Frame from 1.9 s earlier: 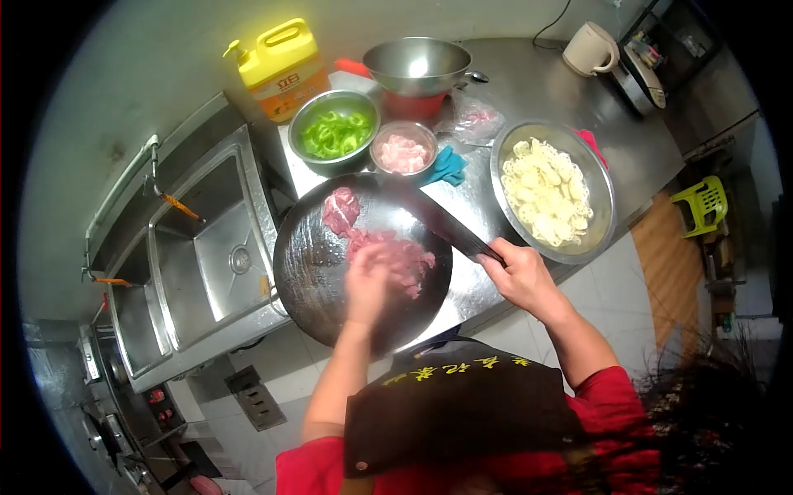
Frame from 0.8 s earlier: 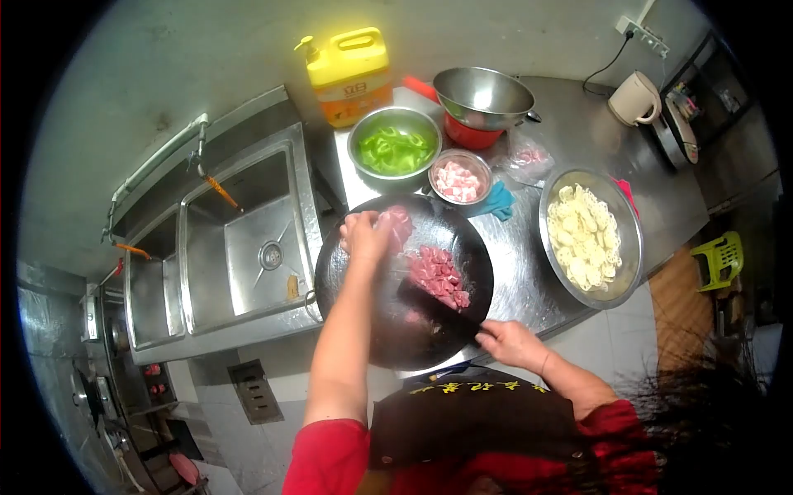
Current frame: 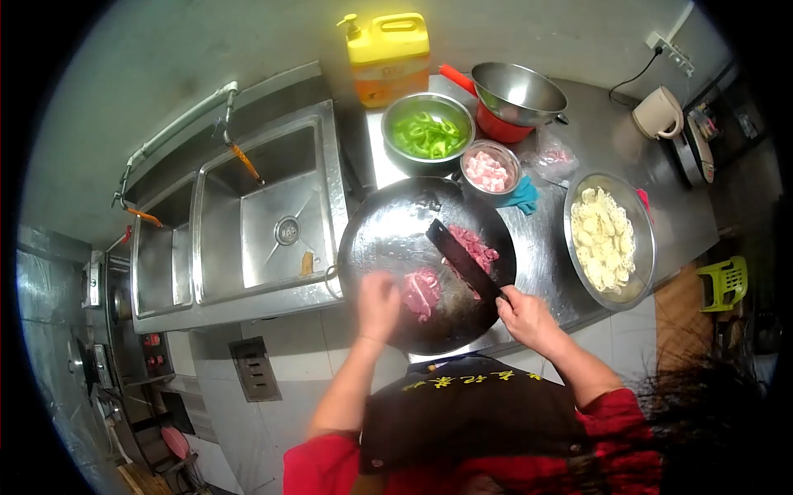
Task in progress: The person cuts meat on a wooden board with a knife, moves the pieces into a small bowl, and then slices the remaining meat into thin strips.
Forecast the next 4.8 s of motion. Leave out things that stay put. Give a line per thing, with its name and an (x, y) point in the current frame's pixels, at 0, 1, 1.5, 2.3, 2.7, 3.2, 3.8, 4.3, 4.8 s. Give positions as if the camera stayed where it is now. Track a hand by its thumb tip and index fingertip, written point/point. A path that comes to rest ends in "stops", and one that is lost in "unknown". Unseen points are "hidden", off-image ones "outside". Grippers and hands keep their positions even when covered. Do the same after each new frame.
dark kitchen cleaver: (465, 261) (420, 280) (399, 256) (450, 279) (451, 278) (450, 298) (391, 260) (444, 298) (438, 279)
chunk of raw meat: (421, 292) (400, 287) (415, 306) (413, 286) (420, 283) (422, 289) (413, 292) stops
left hand: (398, 289)/(394, 279) (399, 286)/(396, 275) (415, 316)/(414, 300) (417, 310)/(421, 299) (419, 301)/(420, 292) (423, 302)/(421, 291) (420, 304)/(423, 291) (416, 303)/(417, 294) (416, 305)/(417, 295)
right hand: (500, 300)/(503, 299) (449, 313)/(460, 312) (428, 289)/(439, 286) (480, 319)/(485, 311) (473, 322)/(479, 317) (483, 342)/(484, 331) (426, 290)/(424, 278) (484, 334)/(483, 329) (467, 310)/(474, 306)

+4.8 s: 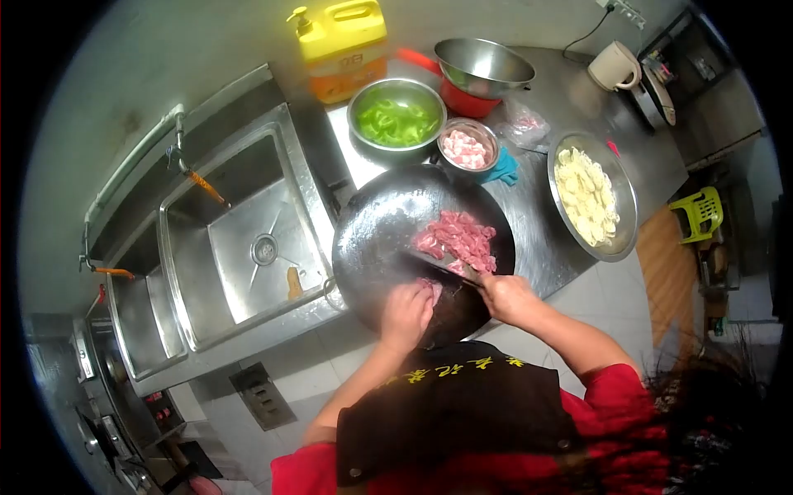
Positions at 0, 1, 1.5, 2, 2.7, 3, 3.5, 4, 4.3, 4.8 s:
dark kitchen cleaver: (445, 269) (456, 294) (399, 272) (450, 297) (451, 298) (394, 280) (448, 302) (416, 276) (446, 305) (426, 291)
chunk of raw meat: (428, 291) (424, 295) (424, 298) (421, 298) (421, 300) (424, 304) stops
left hand: (429, 300)/(429, 291) (426, 303)/(424, 295) (425, 303)/(425, 292) (427, 307)/(425, 298) (422, 310)/(422, 301) (425, 308)/(426, 299) (420, 315)/(421, 305) (420, 313)/(423, 305) (419, 314)/(419, 308) (415, 318)/(418, 309)
right hand: (481, 294)/(486, 288) (499, 313)/(505, 307) (450, 294)/(449, 287) (499, 316)/(502, 311) (496, 316)/(501, 309) (445, 301)/(451, 293) (492, 319)/(491, 307) (458, 300)/(466, 293) (486, 322)/(492, 311) (470, 313)/(476, 303)

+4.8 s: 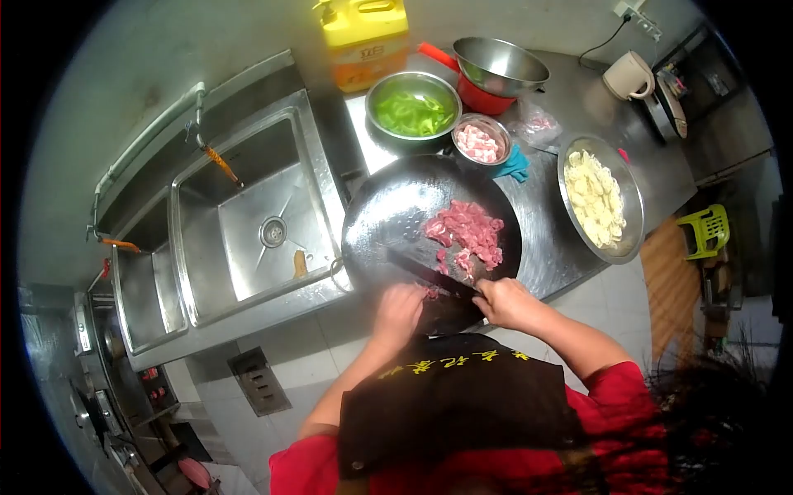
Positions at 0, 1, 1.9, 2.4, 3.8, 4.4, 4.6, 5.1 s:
dark kitchen cleaver: (432, 276) (409, 249) (481, 233) (481, 244) (463, 252) (452, 268) (455, 268) (455, 274)
chunk of raw meat: (426, 293) hidden (439, 273) (433, 240) (427, 272) (418, 264) (421, 263) (417, 269)
left hand: (420, 302)/(423, 294) (435, 300)/(438, 291) (443, 276)/(452, 272) (427, 242)/(420, 237) (421, 264)/(418, 261) (413, 272)/(417, 264) (413, 269)/(418, 259) (409, 272)/(407, 271)
right hand: (475, 301)/(481, 292) (444, 279)/(449, 274) (508, 275)/(515, 276) (509, 288)/(516, 290) (497, 292)/(501, 286) (487, 304)/(494, 302) (489, 304)/(496, 301) (491, 311)/(497, 309)

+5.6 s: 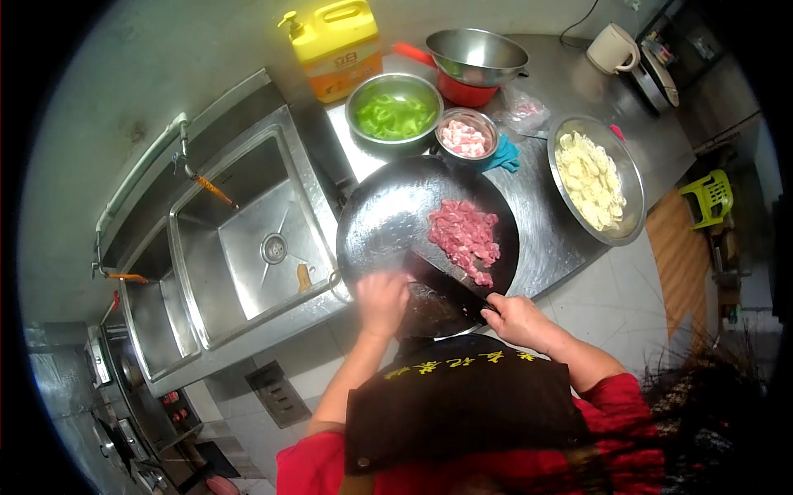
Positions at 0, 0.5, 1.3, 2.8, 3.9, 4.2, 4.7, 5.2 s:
dark kitchen cleaver: (446, 283) (438, 287) (397, 261) (458, 242) (466, 270) (463, 287) (422, 257) (414, 251)
chunk of raw meat: (404, 278) (400, 281) (400, 278) (420, 263) (437, 277) (435, 278) (413, 269) (435, 283)
left hand: (404, 287)/(405, 279) (402, 289)/(402, 282) (396, 281)/(395, 279) (365, 263)/(362, 255) (439, 294)/(439, 283) (437, 290)/(436, 280) (407, 278)/(414, 270) (430, 294)/(438, 285)
right hand: (485, 313)/(491, 310) (478, 314)/(486, 310) (432, 293)/(444, 288) (488, 282)/(500, 282) (500, 304)/(508, 302) (507, 318)/(510, 312) (459, 283)/(469, 277) (452, 280)/(463, 273)

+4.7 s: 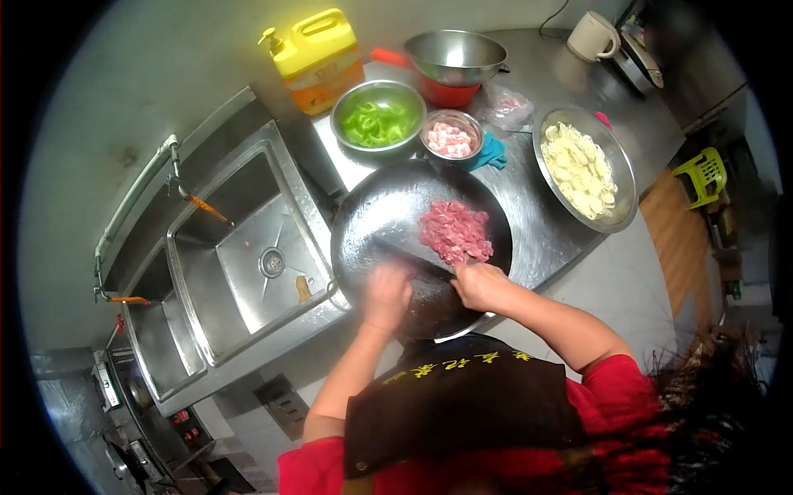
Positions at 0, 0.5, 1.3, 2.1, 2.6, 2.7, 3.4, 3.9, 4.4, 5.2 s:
dark kitchen cleaver: (415, 260) (407, 254) (398, 249) (391, 258) (450, 284) (442, 278) (452, 268) (439, 274) (406, 262) (427, 284)
chunk of raw meat: (408, 272) (430, 285) (431, 285) (425, 283) (420, 285) (421, 283) (415, 296) (414, 287) (420, 295) (419, 294)
left hand: (403, 282)/(408, 274) (426, 296)/(433, 286) (426, 297)/(435, 286) (424, 297)/(430, 284) (423, 297)/(426, 286) (424, 295)/(427, 284) (419, 296)/(418, 288) (417, 299)/(416, 291) (418, 306)/(420, 292) (423, 303)/(423, 297)
right hand: (454, 283)/(463, 276) (447, 280)/(457, 273) (440, 273)/(450, 266) (435, 277)/(442, 268) (492, 301)/(499, 290) (486, 296)/(492, 286) (495, 293)/(503, 284) (485, 298)/(492, 286) (445, 285)/(453, 274) (471, 304)/(478, 296)

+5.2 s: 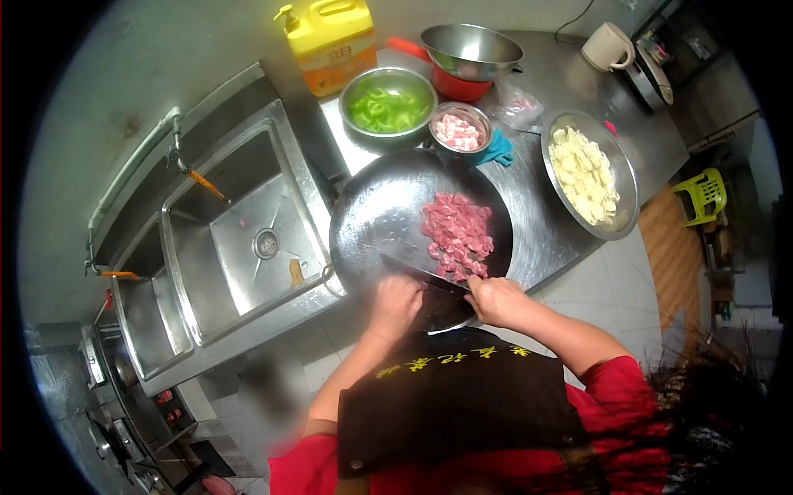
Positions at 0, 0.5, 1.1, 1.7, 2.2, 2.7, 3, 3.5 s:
dark kitchen cleaver: (426, 275) (450, 284) (430, 279) (454, 231) (495, 232) (514, 249) (517, 254) (523, 257)
chunk of raw meat: (418, 285) (418, 285) (417, 288) (407, 249) hidden hidden hidden hidden
pile of sliced raw meat: (457, 233) (457, 233) (457, 233) (457, 233) (465, 227) (470, 222) (473, 221) (470, 215)
left hand: (420, 294)/(421, 288) (417, 297)/(420, 291) (419, 296)/(420, 292) (394, 266)/(392, 253) (484, 281)/(478, 263) (453, 259)/(454, 246) (446, 278)/(447, 268) (462, 248)/(464, 238)
right hand: (469, 298)/(477, 291) (491, 307)/(499, 298) (468, 303)/(479, 294) (493, 270)/(500, 264) (525, 279)/(534, 282) (537, 291)/(544, 292) stops

